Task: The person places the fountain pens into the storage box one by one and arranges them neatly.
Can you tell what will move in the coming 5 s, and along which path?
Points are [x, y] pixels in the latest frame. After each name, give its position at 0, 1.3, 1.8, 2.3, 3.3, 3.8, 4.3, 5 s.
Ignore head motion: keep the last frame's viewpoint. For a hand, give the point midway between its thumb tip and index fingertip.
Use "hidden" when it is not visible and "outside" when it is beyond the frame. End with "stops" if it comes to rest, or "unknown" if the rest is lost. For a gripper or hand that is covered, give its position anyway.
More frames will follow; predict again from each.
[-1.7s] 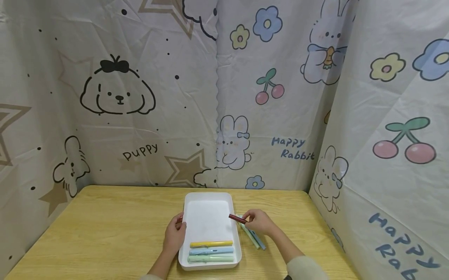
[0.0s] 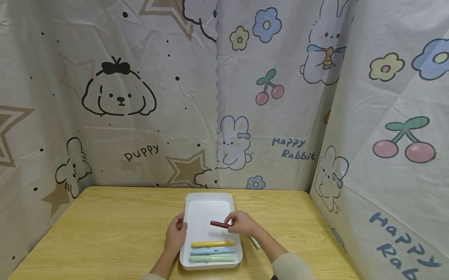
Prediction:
dark red fountain pen: [229, 226] [218, 230] [214, 230] [213, 233] [214, 235] stops
right hand: [227, 225] [215, 228] [211, 229] [211, 231] [210, 234] [211, 236] [211, 237] [210, 232]

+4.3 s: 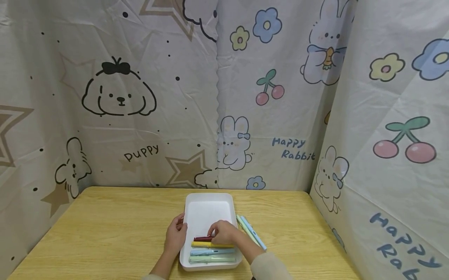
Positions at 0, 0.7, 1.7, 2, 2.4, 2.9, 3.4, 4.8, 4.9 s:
right hand: [211, 237] [210, 232] [218, 216] [222, 215] [227, 214] [234, 214] [240, 215] [251, 223] [250, 223]

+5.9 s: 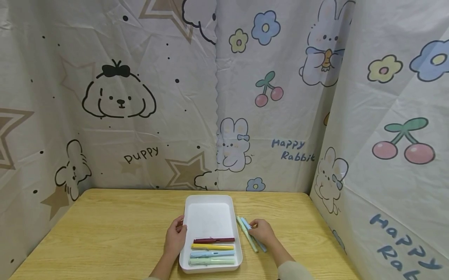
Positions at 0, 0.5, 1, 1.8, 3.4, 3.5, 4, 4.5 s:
light blue fountain pen: [254, 233] [254, 233] [254, 232] [257, 228] [255, 223] [254, 223] [252, 222] [248, 219]
right hand: [248, 226] [247, 226] [249, 226] [251, 222] [249, 219] [248, 219] [246, 218] [241, 216]

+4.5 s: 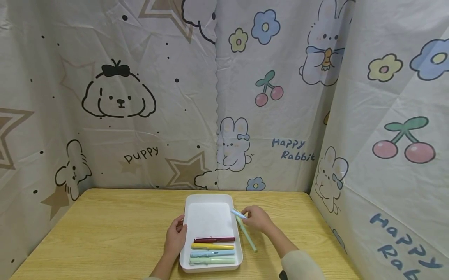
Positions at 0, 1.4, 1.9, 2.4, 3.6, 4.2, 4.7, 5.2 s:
light blue fountain pen: [248, 219] [234, 222] [228, 223] [223, 224] [214, 228] [215, 231] stops
right hand: [241, 216] [227, 219] [222, 221] [217, 222] [209, 227] [208, 229] stops

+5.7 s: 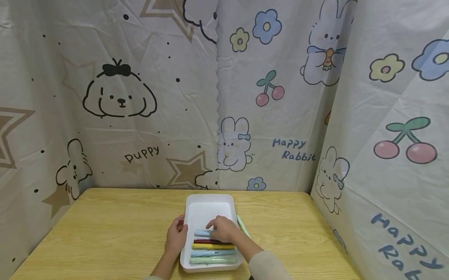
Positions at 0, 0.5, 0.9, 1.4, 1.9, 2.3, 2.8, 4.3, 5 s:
right hand: [209, 229] [212, 220] [216, 214] [222, 209] [231, 209] [237, 211] [240, 218] [241, 223] [243, 224]

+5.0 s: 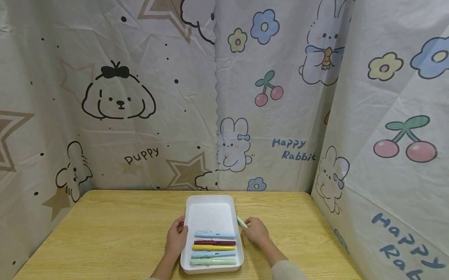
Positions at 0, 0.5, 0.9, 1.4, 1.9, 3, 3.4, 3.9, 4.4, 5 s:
light green fountain pen: [250, 231] [253, 227] [255, 226] [255, 225] [256, 223] [251, 219] [246, 218] [242, 217] [237, 217] [232, 218]
right hand: [243, 224] [246, 221] [247, 221] [249, 219] [249, 217] [244, 215] [240, 214] [236, 215] [231, 215] [226, 216]

